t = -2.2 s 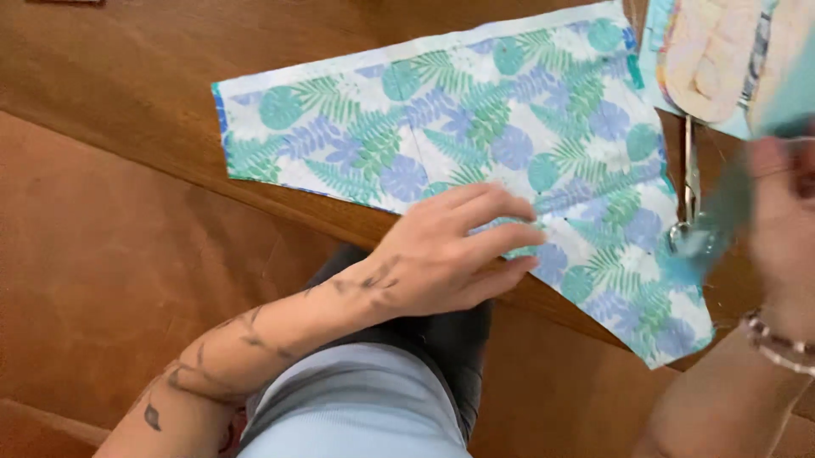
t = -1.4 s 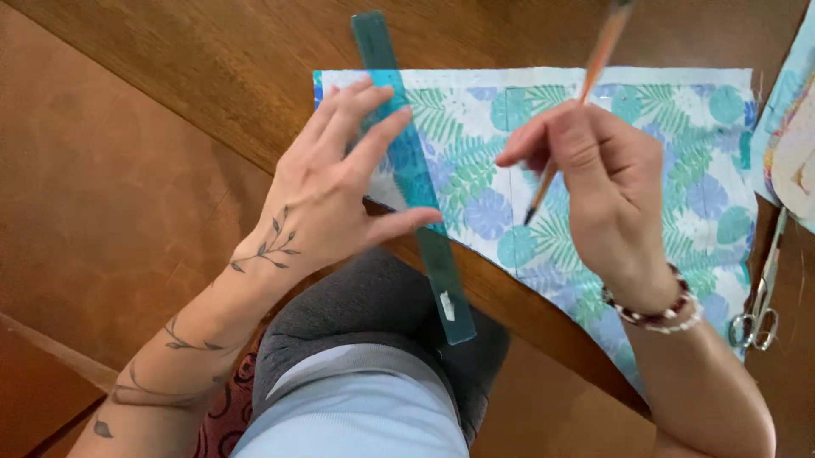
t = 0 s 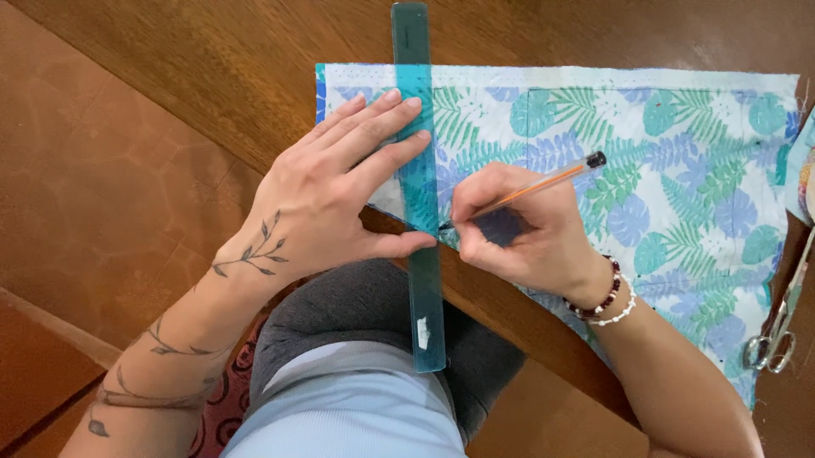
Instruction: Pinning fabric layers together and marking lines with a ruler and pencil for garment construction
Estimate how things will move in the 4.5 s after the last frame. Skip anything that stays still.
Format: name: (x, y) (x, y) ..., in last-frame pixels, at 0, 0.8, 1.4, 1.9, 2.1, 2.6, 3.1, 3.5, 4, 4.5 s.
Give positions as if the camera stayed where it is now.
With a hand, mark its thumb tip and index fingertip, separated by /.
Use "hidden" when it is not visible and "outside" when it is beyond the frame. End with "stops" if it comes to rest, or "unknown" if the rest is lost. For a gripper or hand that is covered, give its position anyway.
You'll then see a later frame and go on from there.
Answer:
translucent teal ruler: (419, 187) (421, 186) (420, 188) (439, 185) (452, 156) (460, 126) (460, 109) stops
orange pen with black end: (522, 193) (521, 200) (517, 110) (679, 71) (701, 85) (750, 87) (777, 64) (757, 76) (739, 85) (670, 50)
left hand: (438, 239)/(423, 138) (438, 240)/(426, 137) (440, 242)/(427, 139) (466, 236)/(430, 125) (467, 194)/(423, 101) (525, 236)/(526, 178) (553, 210)/(539, 121) (552, 210)/(537, 116) (544, 208)/(536, 116) (545, 209)/(536, 117)
right hand: (461, 224)/(459, 222) (459, 225)/(460, 228) (453, 107)/(451, 105) (612, 79)/(621, 84) (656, 94)/(643, 108) (729, 117)/(699, 123) (728, 87)/(707, 103) (717, 95)/(705, 98) (718, 87)/(703, 91) (606, 62)/(607, 50)

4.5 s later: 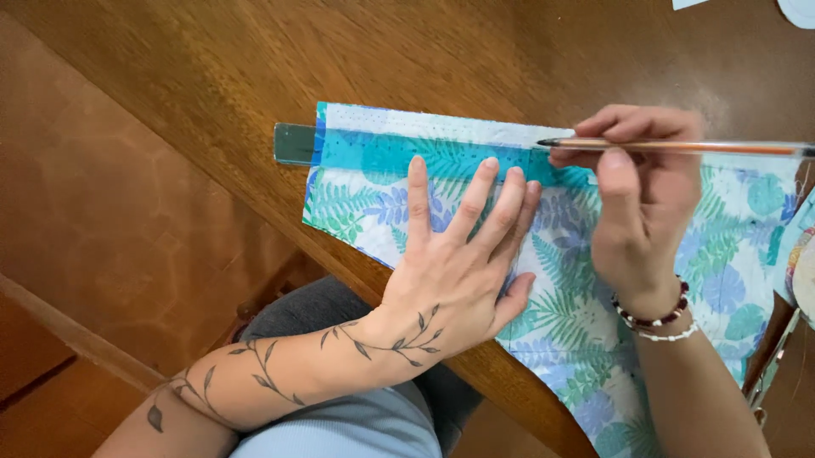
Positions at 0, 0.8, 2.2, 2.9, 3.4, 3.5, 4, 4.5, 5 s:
translucent teal ruler: (462, 159) (463, 159) (445, 253) (486, 264) (479, 259) (477, 256) (466, 261) stops
orange pen with black end: (675, 146) (584, 129) (724, 254) (756, 312) (611, 337) (613, 337) (603, 349) stops
left hand: (535, 274)/(536, 184) (537, 277)/(533, 201) (461, 375)/(486, 292) (399, 276)/(527, 250) (399, 283)/(530, 275) (398, 279)/(528, 272) (385, 280)/(520, 280) (383, 281)/(516, 280) (377, 276)/(511, 281)
right hand: (611, 146)/(614, 134) (527, 133)/(521, 130) (681, 247)/(683, 241) (709, 296)/(713, 287) (543, 302)/(554, 301) (543, 301)/(556, 299) (535, 301)/(542, 305) stops

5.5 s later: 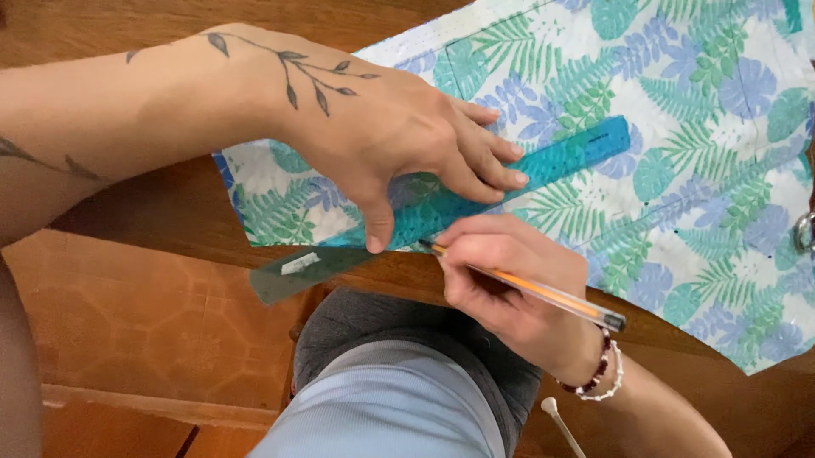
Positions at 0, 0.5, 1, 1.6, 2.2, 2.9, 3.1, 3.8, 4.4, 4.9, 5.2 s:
translucent teal ruler: (443, 207) (458, 185) (422, 248) (449, 301) outside outside outside stops
orange pen with black end: (522, 284) (736, 295) (782, 424) outside outside hidden hidden outside stops
left hand: (372, 261)/(503, 207) (376, 227)/(484, 189) (287, 316)/(340, 267) (367, 310)/(424, 299) (741, 450)/(785, 406) outside outside outside outside outside (338, 40)/outside
right hand: (444, 266)/(445, 264) (666, 272)/(697, 270) (793, 339)/(760, 314) outside outside outside outside outside outside (630, 92)/(627, 88) (616, 127)/(603, 124)

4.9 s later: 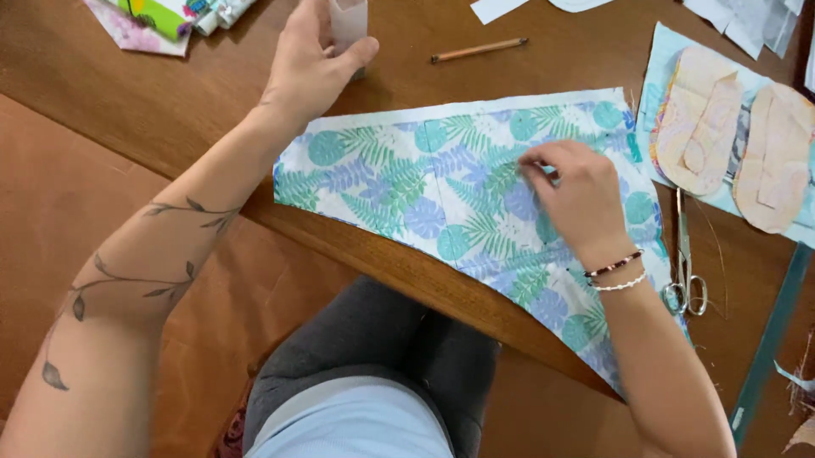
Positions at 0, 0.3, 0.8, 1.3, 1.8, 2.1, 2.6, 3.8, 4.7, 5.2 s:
translucent plastic pin container: (349, 31) (361, 47) stops
leaf-print fabric piece: (516, 204) (516, 204) (516, 204) (516, 204) (516, 204) (516, 204) (516, 204) (496, 188) (490, 185) (490, 185)
left hand: (372, 41)/(358, 6) (359, 77)/outside (361, 193)/(358, 175) (367, 192)/(359, 167) (371, 199)/(354, 145) (368, 192)/(356, 147) (371, 195)/(361, 162) (408, 196)/(384, 149) (414, 216)/(406, 178) (431, 211)/(422, 165)
right hand: (525, 166)/(523, 164) (504, 168)/(496, 163) (418, 174)/(413, 175) (453, 167)/(451, 158) (379, 192)/(384, 191) (380, 195)/(380, 197) (419, 132)/(416, 133) (417, 135)/(411, 138) (524, 169)/(524, 156) (439, 206)/(441, 205)

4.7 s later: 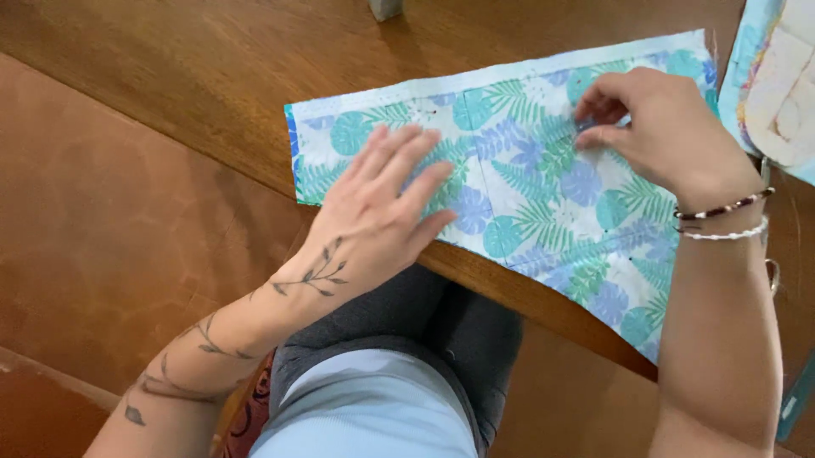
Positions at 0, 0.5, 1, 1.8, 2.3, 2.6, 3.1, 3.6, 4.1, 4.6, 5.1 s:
translucent plastic pin container: (386, 8) (386, 8) (386, 8) (386, 8) (386, 8) (386, 8) (561, 99) (579, 118) (541, 63) hidden hidden
leaf-print fabric piece: (548, 181) (548, 181) (548, 181) (566, 189) stops
left hand: (457, 212)/(446, 168) (472, 202)/(462, 148) (472, 194)/(463, 143) (471, 192)/(468, 157) (471, 212)/(458, 152) unknown
right hand: (580, 143)/(580, 125) (482, 196)/(484, 195) (479, 192)/(478, 190) (482, 176)/(482, 180) (483, 180)/(504, 187) (536, 157)/(546, 162) (577, 129)/(576, 106) (589, 133)/(592, 126) (590, 152)/(592, 140) (587, 164)/(592, 148) (611, 197)/(600, 194)

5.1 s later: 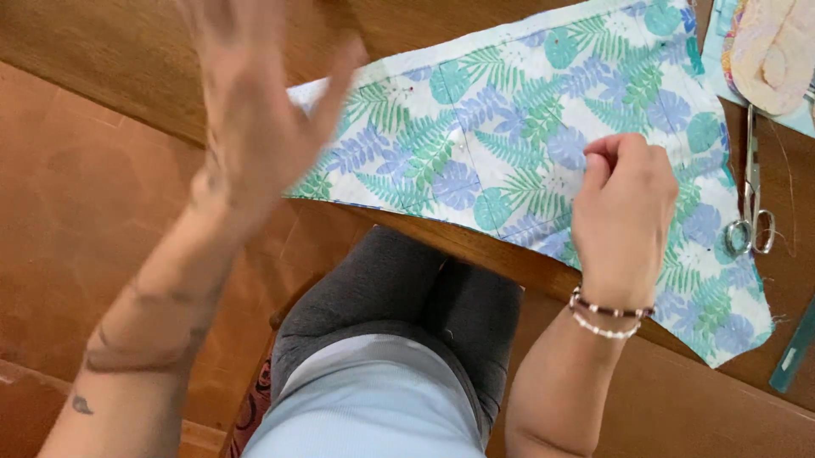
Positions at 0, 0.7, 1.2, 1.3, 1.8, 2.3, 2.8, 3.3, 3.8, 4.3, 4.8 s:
translucent plastic pin container: hidden hidden hidden hidden hidden hidden hidden hidden hidden (516, 83) (462, 143)
leaf-print fabric piece: (554, 155) (554, 155) (555, 148) (555, 146) (553, 147) (551, 146) (545, 143) (570, 161) stops
left hand: (378, 72)/outside (391, 192)/(387, 167) (404, 199)/(399, 175) (405, 200)/(403, 178) (405, 202)/(404, 181) (400, 204)/(409, 185) (393, 205)/(390, 181) (414, 270)/(420, 183) outside (523, 92)/(541, 18) (473, 172)/(471, 109)
right hand: (601, 156)/(590, 154) (435, 210)/(433, 206) (434, 198)/(432, 199) (433, 196)/(432, 196) (430, 196)/(433, 202) (442, 195)/(446, 200) (435, 169)/(475, 184) (526, 175)/(532, 176) (575, 117)/(581, 128) (573, 93)/(535, 31) outside

